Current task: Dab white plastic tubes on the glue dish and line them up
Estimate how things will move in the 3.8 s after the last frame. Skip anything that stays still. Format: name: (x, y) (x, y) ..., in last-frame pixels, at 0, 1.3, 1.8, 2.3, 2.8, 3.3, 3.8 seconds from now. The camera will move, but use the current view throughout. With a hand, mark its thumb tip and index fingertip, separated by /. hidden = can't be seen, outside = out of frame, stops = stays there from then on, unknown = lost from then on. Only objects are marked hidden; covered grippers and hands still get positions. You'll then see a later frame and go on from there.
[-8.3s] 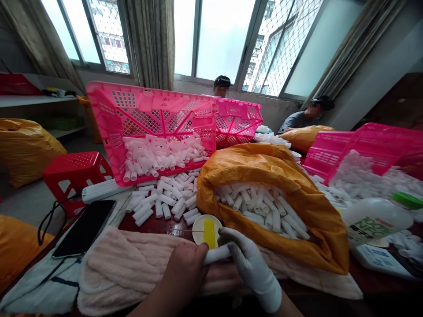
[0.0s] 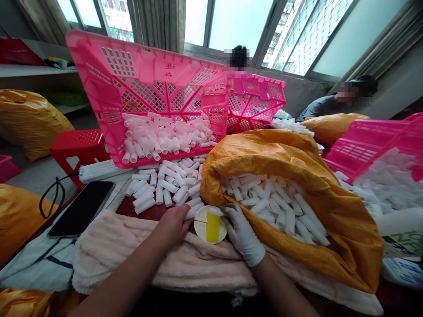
white plastic tube: (194, 211) (213, 245) (220, 263) hidden hidden hidden hidden
white plastic tube: (217, 211) (223, 242) (230, 260) hidden hidden hidden hidden
white plastic tube: hidden hidden hidden hidden (193, 207) (196, 217) (198, 216)
white plastic tube: hidden hidden hidden hidden hidden (223, 217) (217, 210)
left hand: (190, 218)/(190, 214) (216, 255)/(205, 247) (226, 276)/(216, 268) (174, 198)/(187, 197) (190, 211)/(191, 207) (192, 221)/(194, 221) (192, 221)/(194, 220)
right hand: (223, 215)/(218, 210) (225, 226)/(219, 236) (232, 243)/(226, 255) (313, 289)/(305, 269) (288, 235)/(276, 220) (233, 218)/(226, 212) (223, 215)/(217, 209)

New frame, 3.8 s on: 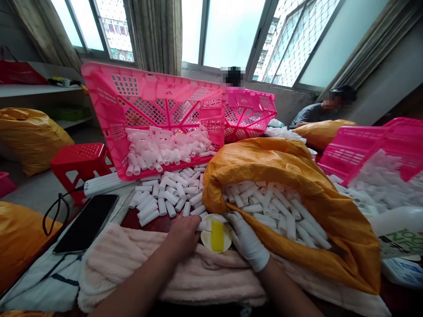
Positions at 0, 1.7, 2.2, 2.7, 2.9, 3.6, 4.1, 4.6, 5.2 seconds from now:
white plastic tube: (202, 225) (215, 235) (248, 284) hidden hidden hidden hidden hidden hidden
white plastic tube: (220, 218) (226, 231) (264, 287) hidden hidden hidden hidden hidden hidden
left hand: (196, 230)/(199, 229) (209, 241)/(207, 238) (204, 254)/(212, 246) (186, 214)/(187, 212) (189, 216)/(194, 201) (196, 229)/(194, 227) stops
right hand: (226, 223)/(220, 217) (226, 232)/(221, 228) (273, 283)/(267, 274) unknown

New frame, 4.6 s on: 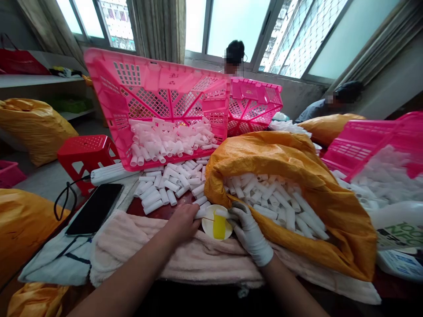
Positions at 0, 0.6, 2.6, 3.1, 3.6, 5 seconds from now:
white plastic tube: hidden hidden hidden (157, 211) (156, 215) (198, 205)
white plastic tube: hidden hidden hidden hidden (268, 217) (222, 216)
left hand: (198, 218)/(198, 217) (200, 218)/(199, 217) (149, 199)/(152, 193) (154, 199)/(158, 198) (148, 218)/(154, 216) (194, 212)/(197, 201)

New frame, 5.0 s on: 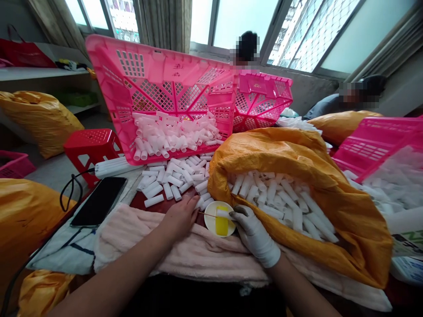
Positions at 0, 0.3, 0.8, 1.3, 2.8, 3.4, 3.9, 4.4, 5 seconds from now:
white plastic tube: (225, 214) (224, 217) (224, 226) (222, 208) hidden hidden hidden hidden hidden
white plastic tube: (154, 201) (154, 201) (154, 201) (154, 201) (162, 200) (198, 212) stops
white plastic tube: hidden hidden hidden hidden hidden hidden (236, 205) (223, 213) (221, 225)
left hand: (196, 209)/(199, 198) (197, 208)/(199, 197) (196, 207)/(198, 196) (200, 213)/(206, 202) (159, 205)/(161, 202) (197, 215)/(198, 214) stops
right hand: (234, 217)/(227, 212) (236, 222)/(227, 218) (235, 232)/(228, 226) (235, 208)/(236, 202) (317, 266)/(308, 254) (247, 192)/(244, 187) (244, 206)/(239, 196) (235, 217)/(225, 211) (233, 232)/(223, 226)

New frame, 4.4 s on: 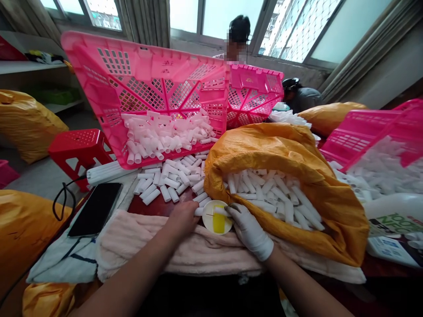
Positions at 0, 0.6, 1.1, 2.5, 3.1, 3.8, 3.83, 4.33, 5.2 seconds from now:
white plastic tube: (221, 211) (220, 224) (222, 210) hidden hidden hidden hidden hidden hidden
white plastic tube: (151, 196) (151, 196) (151, 196) (155, 201) (202, 206) (203, 206) (203, 206) (203, 206) (218, 223)
white plastic tube: hidden hidden hidden hidden (243, 200) (221, 216) (222, 216) (220, 227) (227, 220)
left hand: (198, 214)/(197, 215) (197, 214)/(197, 216) (200, 213)/(200, 209) (155, 203)/(150, 205) (197, 213)/(198, 211) (197, 214)/(197, 212) (197, 214)/(197, 212) (199, 212)/(197, 211) (212, 227)/(208, 225)
right hand: (232, 215)/(223, 209) (231, 229)/(222, 224) (234, 211)/(234, 202) (311, 262)/(303, 250) (238, 199)/(232, 190) (231, 221)/(223, 215) (231, 222)/(223, 215) (229, 234)/(220, 232) (226, 208)/(223, 216)

